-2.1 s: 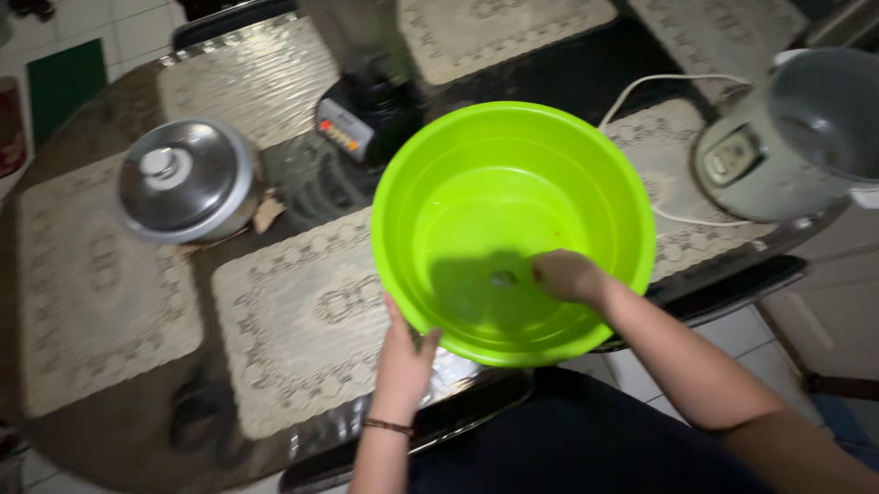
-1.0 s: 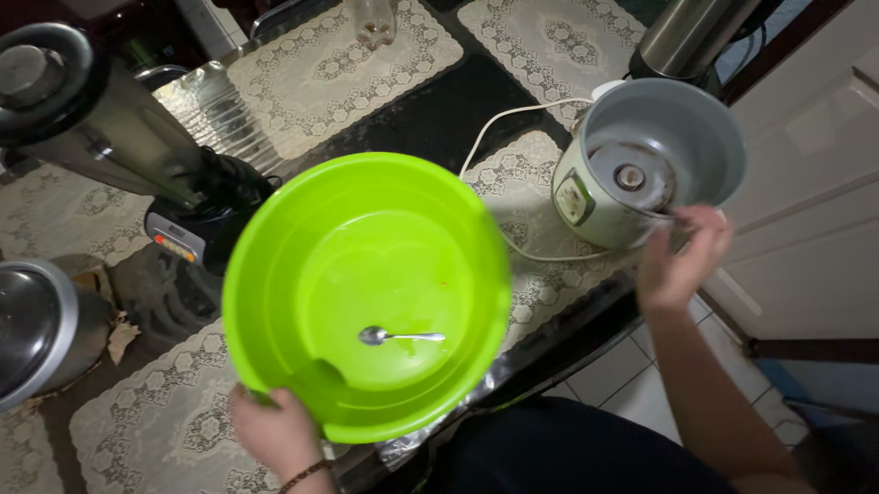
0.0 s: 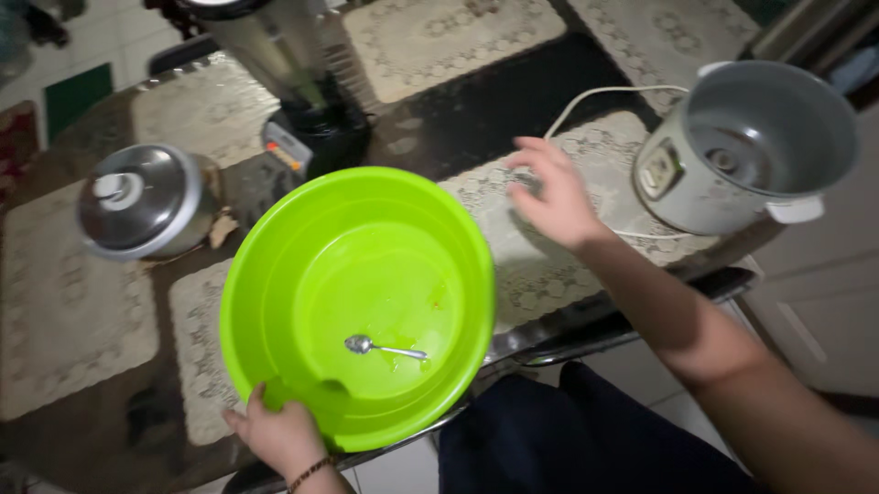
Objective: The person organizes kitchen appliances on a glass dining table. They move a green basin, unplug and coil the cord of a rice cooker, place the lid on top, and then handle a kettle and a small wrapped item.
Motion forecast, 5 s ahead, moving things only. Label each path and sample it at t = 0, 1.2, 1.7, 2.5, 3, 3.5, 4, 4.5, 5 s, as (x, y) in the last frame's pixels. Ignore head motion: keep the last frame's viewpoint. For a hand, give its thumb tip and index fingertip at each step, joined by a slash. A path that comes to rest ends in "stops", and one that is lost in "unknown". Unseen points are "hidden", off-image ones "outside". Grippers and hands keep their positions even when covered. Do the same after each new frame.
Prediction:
green plastic basin: (357, 307) (418, 224) stops
metal spoon: (379, 347) (326, 319) (326, 319) hidden hidden hidden hidden hidden hidden
black blender: (295, 89) (328, 44) (372, 71) (459, 54) outside outside outside outside outside
left hand: (285, 402)/(263, 388) (444, 200)/(414, 183) (405, 195)/(408, 196) (454, 156)/(464, 163) (666, 3)/(663, 12) outside outside/(690, 0) outside outside
right hand: (514, 190)/(512, 167) (345, 21)/(348, 13) (396, 33)/(398, 9) (503, 32)/(513, 12) outside outside outside outside outside

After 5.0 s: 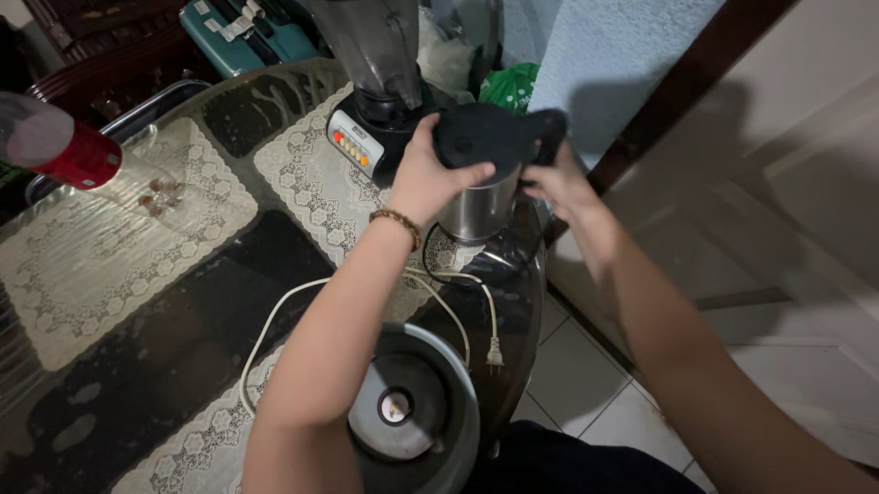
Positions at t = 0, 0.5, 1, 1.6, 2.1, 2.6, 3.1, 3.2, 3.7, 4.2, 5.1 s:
steel electric kettle: (483, 172) (461, 159) (456, 196) stops
rice cooker body: (405, 409) (405, 409) (405, 409) (393, 440) (395, 430) (333, 450) (278, 458) (291, 466) (344, 456) (350, 404) (334, 444)
white power cord: (426, 277) (426, 277) (396, 275) (277, 321) (277, 321) (277, 321) (440, 291) (442, 276) (413, 263) (453, 263) (468, 272)
left hand: (490, 172)/(432, 112) (473, 194)/(396, 119) (327, 409)/(268, 372) (320, 489)/(341, 468) (289, 490)/(318, 463) (299, 491)/(300, 470) outside/(215, 493) outside/(213, 493) (262, 454)/(292, 397) (297, 362)/(326, 323) (412, 479)/(408, 470)
right hand: (522, 172)/(540, 132) (504, 176)/(521, 137) (503, 331)/(505, 324) (492, 379)/(469, 379) (460, 447)/(471, 415) outside/(427, 472) (444, 419)/(439, 406) (430, 405)/(427, 379) (436, 402)/(432, 387) (434, 423)/(428, 406) (425, 453)/(428, 429)

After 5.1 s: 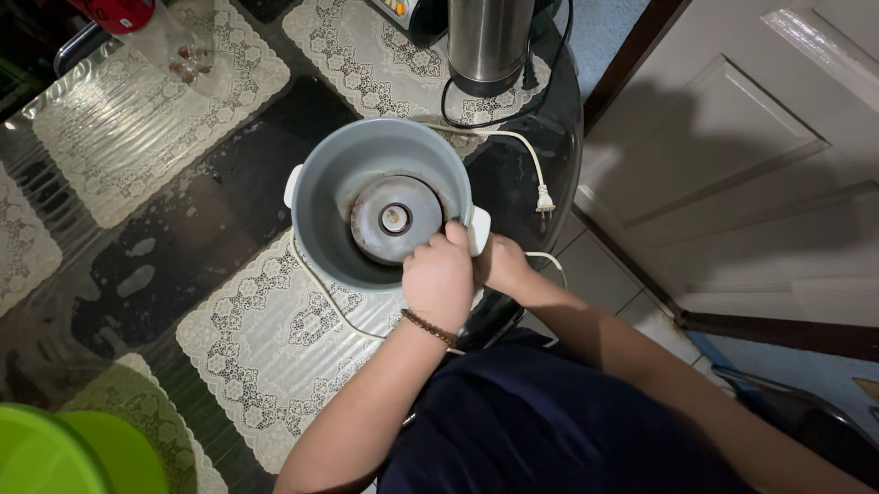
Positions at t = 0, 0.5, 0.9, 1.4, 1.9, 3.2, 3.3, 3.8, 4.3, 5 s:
white power cord: (494, 134) (499, 129) (480, 76) (534, 161) (542, 109) (559, 50) (578, 66) outside (487, 6) (436, 54)
left hand: (453, 248)/(450, 238) (351, 251)/(328, 233) (352, 310)/(336, 326) (280, 189)/(278, 188) (349, 35)/(359, 30) (509, 146)/(507, 130) (542, 165)/(540, 147) (563, 116)/(572, 107) (460, 40)/(481, 45) (392, 29)/(394, 19)
right hand: (459, 261)/(461, 242) (525, 180)/(544, 168) (552, 128)/(557, 124) (758, 211)/(743, 215) (862, 249)/(856, 239) outside/(836, 21) outside outside (522, 77)/(502, 69) outside

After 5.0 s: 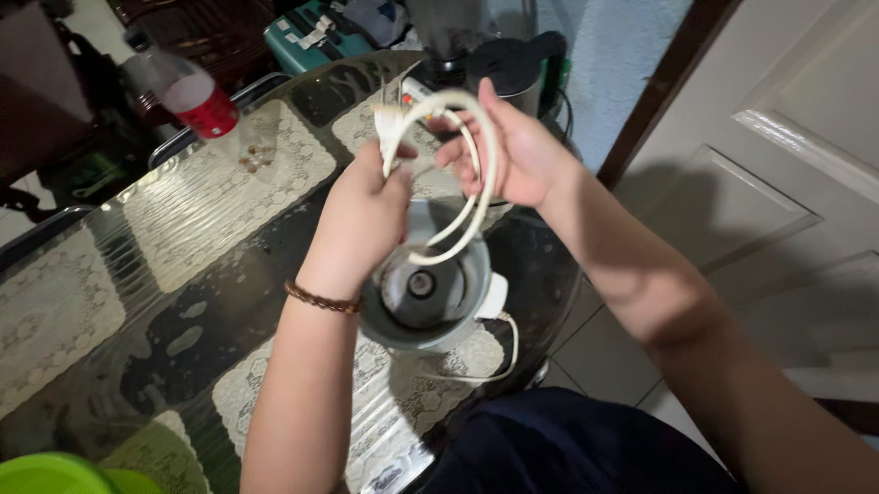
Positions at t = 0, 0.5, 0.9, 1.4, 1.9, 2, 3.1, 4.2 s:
rice cooker body: (429, 285) (429, 285) (429, 285) (429, 285) (429, 285) (429, 285) (408, 285) (420, 270)
white power cord: (442, 176) (384, 283) (351, 220) (381, 258) (405, 307) (408, 290) (411, 302) (411, 302)
left hand: (406, 171)/(408, 163) (378, 255)/(373, 230) (333, 254)/(316, 239) (371, 268)/(350, 243) (405, 254)/(403, 227) (402, 243)/(386, 207) (386, 291)/(365, 269) (403, 305)/(390, 321)
right hand: (486, 98)/(439, 135) (393, 285)/(391, 256) (405, 219)/(401, 209) (393, 292)/(380, 296) (399, 265)/(391, 236) (396, 254)/(386, 226) (490, 289)/(487, 275) (468, 287)/(480, 241)

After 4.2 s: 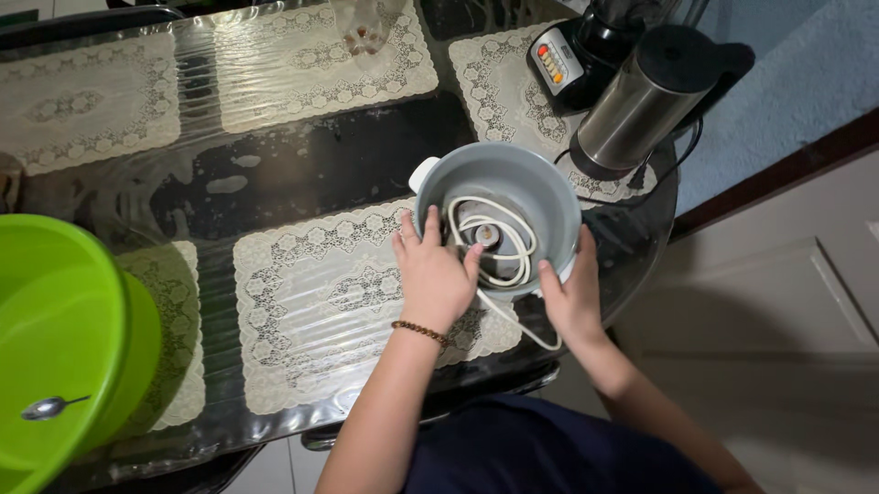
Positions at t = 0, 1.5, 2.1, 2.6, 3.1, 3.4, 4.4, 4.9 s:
white power cord: (492, 244) (473, 211) (491, 219) (491, 219) (491, 219) (491, 219) (472, 271) (574, 195)
inner pot with steel lid: hidden outside outside outside outside outside (319, 157) (380, 150)
left hand: (479, 248)/(454, 256) (283, 346)/(295, 331) (214, 343)/(223, 329) outside outside outside (205, 196)/(249, 184) (269, 188)/(306, 184)
right hand: (544, 261)/(580, 224) (438, 222)/(454, 231) (245, 380)/(248, 372) (161, 369)/(166, 361) (158, 351)/(161, 342) (169, 342)/(171, 334) (445, 289)/(459, 279) (547, 227)/(556, 216)

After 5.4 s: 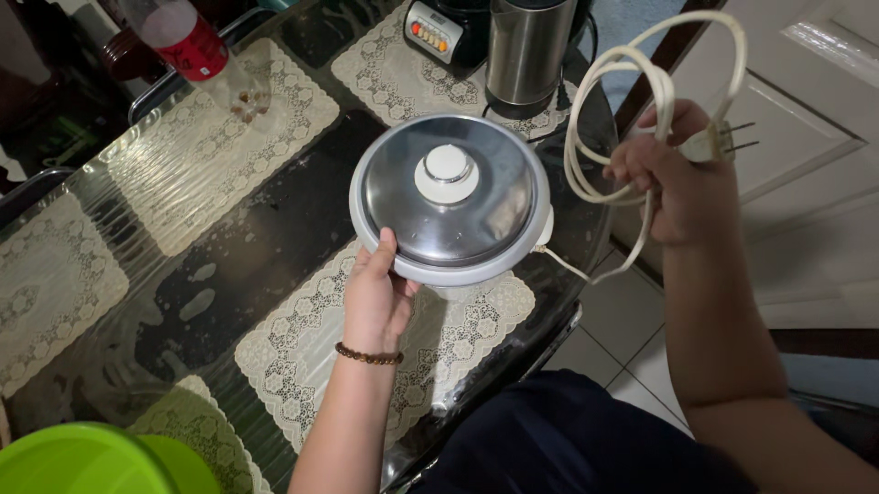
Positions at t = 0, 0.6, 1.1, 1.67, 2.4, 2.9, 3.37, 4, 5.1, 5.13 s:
white power cord: (646, 117) (592, 120) (629, 108) (475, 188) (449, 183) (418, 182) (436, 185) (454, 184) (422, 184) (422, 186)
left hand: (384, 230)/(401, 229) (408, 243)/(376, 235) (475, 195)/(437, 151) (449, 178)/(442, 166) (405, 145)/(403, 136) (358, 184)/(360, 172) (464, 244)/(412, 211) (510, 232)/(480, 240) (474, 218)/(395, 189) (478, 222)/(397, 192)
right hand: (639, 144)/(646, 127) (589, 163)/(598, 140) (618, 143)/(629, 129) (509, 198)/(492, 170) (491, 192)/(495, 173) (491, 216)/(495, 168) (495, 181)/(502, 149) (529, 127)/(529, 119) (446, 199)/(453, 140) (443, 205)/(452, 140)

